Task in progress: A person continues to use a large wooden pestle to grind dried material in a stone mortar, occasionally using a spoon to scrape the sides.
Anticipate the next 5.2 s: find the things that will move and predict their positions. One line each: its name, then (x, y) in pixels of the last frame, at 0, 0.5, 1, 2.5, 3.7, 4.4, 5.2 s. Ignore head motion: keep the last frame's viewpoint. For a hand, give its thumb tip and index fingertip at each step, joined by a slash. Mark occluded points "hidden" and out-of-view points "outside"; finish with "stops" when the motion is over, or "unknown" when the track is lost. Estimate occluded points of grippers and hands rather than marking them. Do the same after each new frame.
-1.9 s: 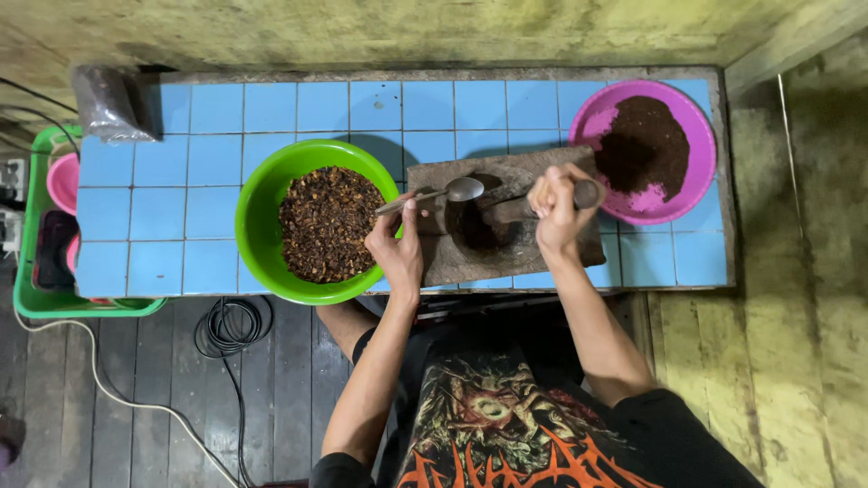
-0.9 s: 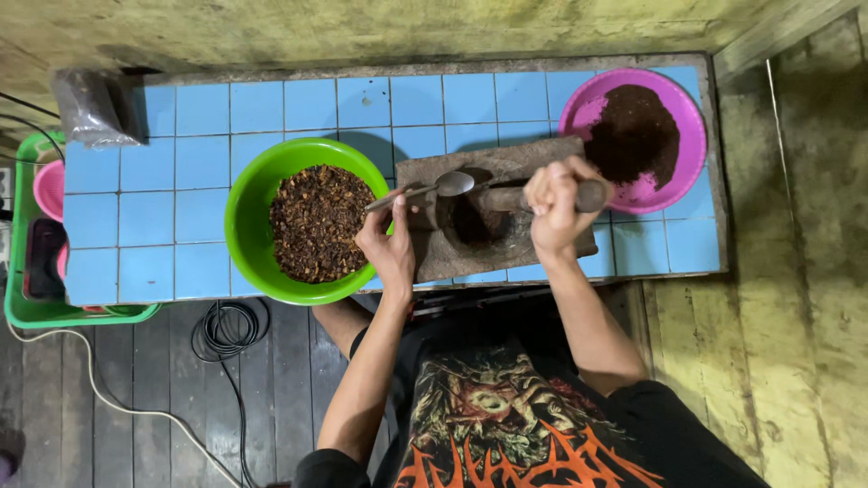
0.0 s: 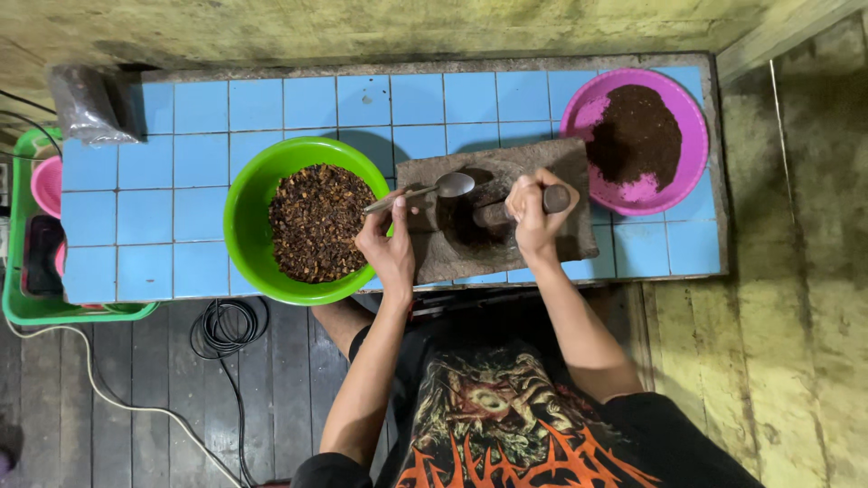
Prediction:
wooden pestle: (509, 211) (502, 207) (514, 197) (501, 215) (502, 189) (507, 219) (510, 196)
right hand: (520, 178)/(526, 212) (510, 202)/(503, 176) (501, 179)/(528, 176) (461, 220)/(487, 215) (484, 192)/(504, 166) (483, 244)/(482, 232) (488, 178)/(484, 187)

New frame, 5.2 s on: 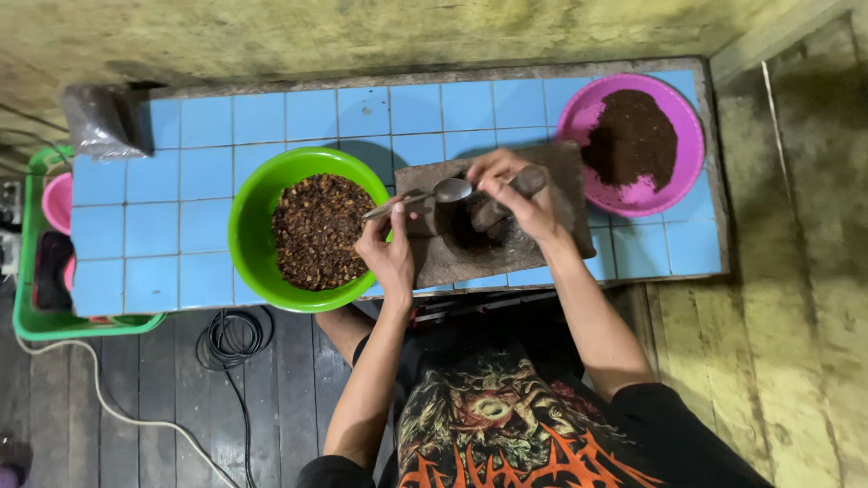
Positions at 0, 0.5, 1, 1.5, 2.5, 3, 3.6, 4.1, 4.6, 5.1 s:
wooden pestle: (503, 201) (526, 203) (507, 211) (502, 217) (511, 214) (504, 225) (503, 222) (515, 220) (517, 218) (547, 216)
metal spoon: (419, 198) (417, 197) (417, 199) (419, 196) (418, 198) (418, 197) (418, 197) (419, 198) (424, 201) (444, 196)
left hand: (399, 207)/(401, 197) (397, 207)/(397, 196) (396, 208)/(397, 198) (399, 207)/(399, 197) (398, 206)/(398, 197) (397, 207)/(398, 197) (397, 206)/(398, 198) (398, 206)/(399, 197) (402, 208)/(406, 199) (418, 202)/(432, 195)
right hand: (481, 184)/(478, 193) (536, 174)/(549, 204) (516, 178)/(524, 209) (509, 189)/(515, 221) (524, 180)/(529, 209) (511, 197)/(520, 228) (512, 190)/(516, 224) (531, 193)/(540, 227) (522, 191)/(517, 193) (583, 195)/(546, 180)

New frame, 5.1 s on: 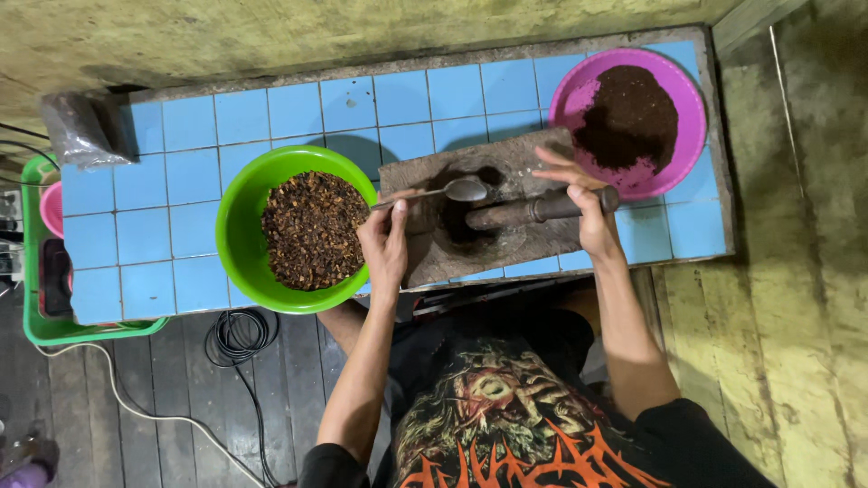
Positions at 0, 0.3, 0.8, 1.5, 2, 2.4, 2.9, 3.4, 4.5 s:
wooden pestle: (536, 210) (539, 216) (539, 223) (495, 221) (526, 211) (497, 214) (493, 226) (525, 217) (498, 218)
right hand: (572, 188)/(534, 172) (574, 201)/(537, 187) (563, 204)/(541, 220) (509, 186)/(514, 191) (555, 185)/(560, 222) (510, 185)/(515, 216) (509, 203)/(512, 207) (569, 190)/(574, 228) (513, 187)/(515, 220)

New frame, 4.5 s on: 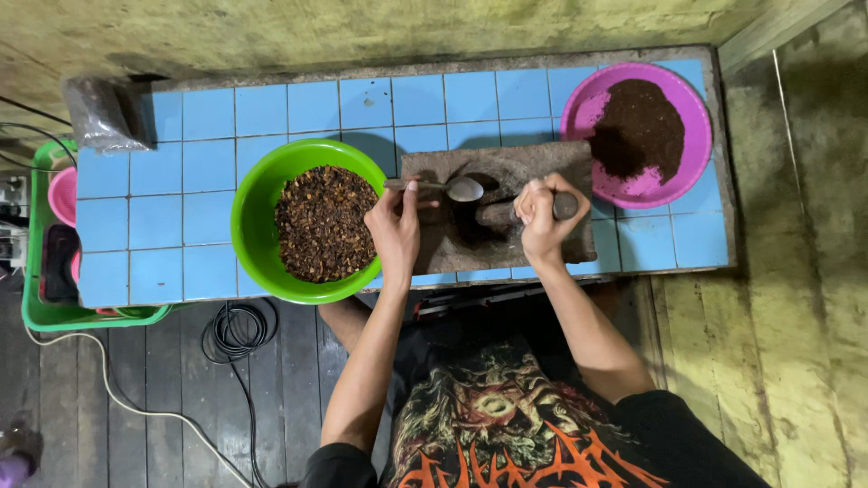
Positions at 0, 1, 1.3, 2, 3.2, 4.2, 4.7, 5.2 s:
wooden pestle: (515, 211) (547, 201) (589, 208) stops
metal spoon: (433, 186) (432, 187) (435, 190) (452, 206) (460, 211) (446, 207) (474, 211) (499, 203)
left hand: (414, 185)/(424, 178) (415, 188)/(423, 180) (415, 187)/(419, 179) (431, 212)/(438, 204) (442, 218)/(453, 219) (445, 208)/(455, 199) (487, 223)/(497, 214) (499, 237)/(513, 231)
right hand: (531, 182)/(532, 214) (604, 158)/(598, 168) (701, 184)/(688, 210) (695, 189)/(683, 210) (699, 182)/(685, 203) stops

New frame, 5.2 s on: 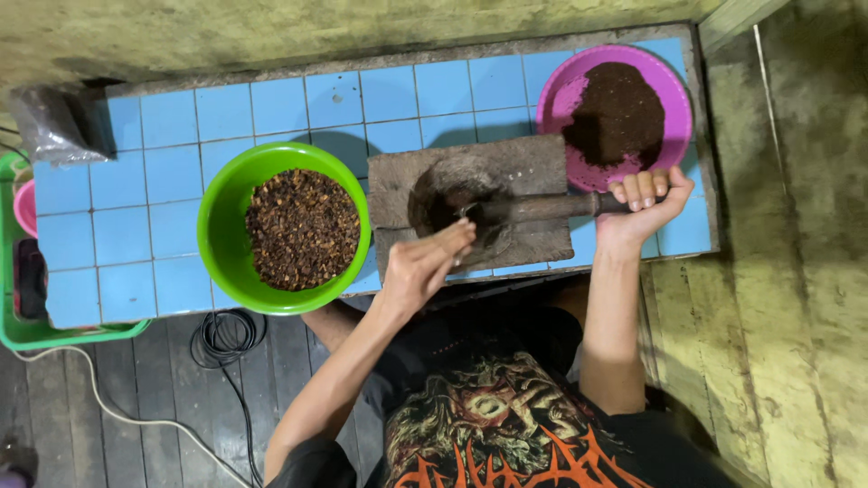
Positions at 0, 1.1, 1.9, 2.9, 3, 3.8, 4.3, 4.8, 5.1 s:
metal spoon: (462, 213) (449, 221) (443, 229) (397, 216) (397, 217) (427, 212) (434, 205) (432, 188) (454, 207)
left hand: (464, 248)/(478, 241) (445, 255)/(456, 240) (443, 235)/(453, 229) (386, 217)/(392, 211) (394, 220)/(397, 215) (420, 228)/(429, 223) (432, 210)/(435, 205) (432, 188)/(436, 181) (464, 213)/(471, 210)

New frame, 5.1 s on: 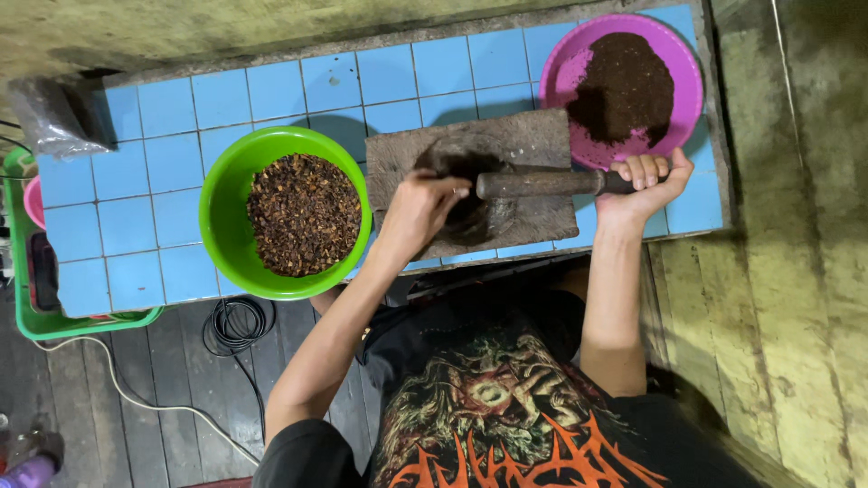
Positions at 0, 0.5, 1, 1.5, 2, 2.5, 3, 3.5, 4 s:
metal spoon: (454, 187) (397, 187) (403, 171) (436, 204) (445, 216) (432, 214) (438, 218) (445, 223) (437, 212)
left hand: (464, 193)/(471, 190) (370, 198)/(380, 206) (383, 185)/(387, 181) (429, 216)/(435, 212) (444, 214)/(449, 209) (431, 213)/(434, 208) (456, 210)/(460, 204) (433, 239)/(442, 236) (431, 212)/(437, 210)

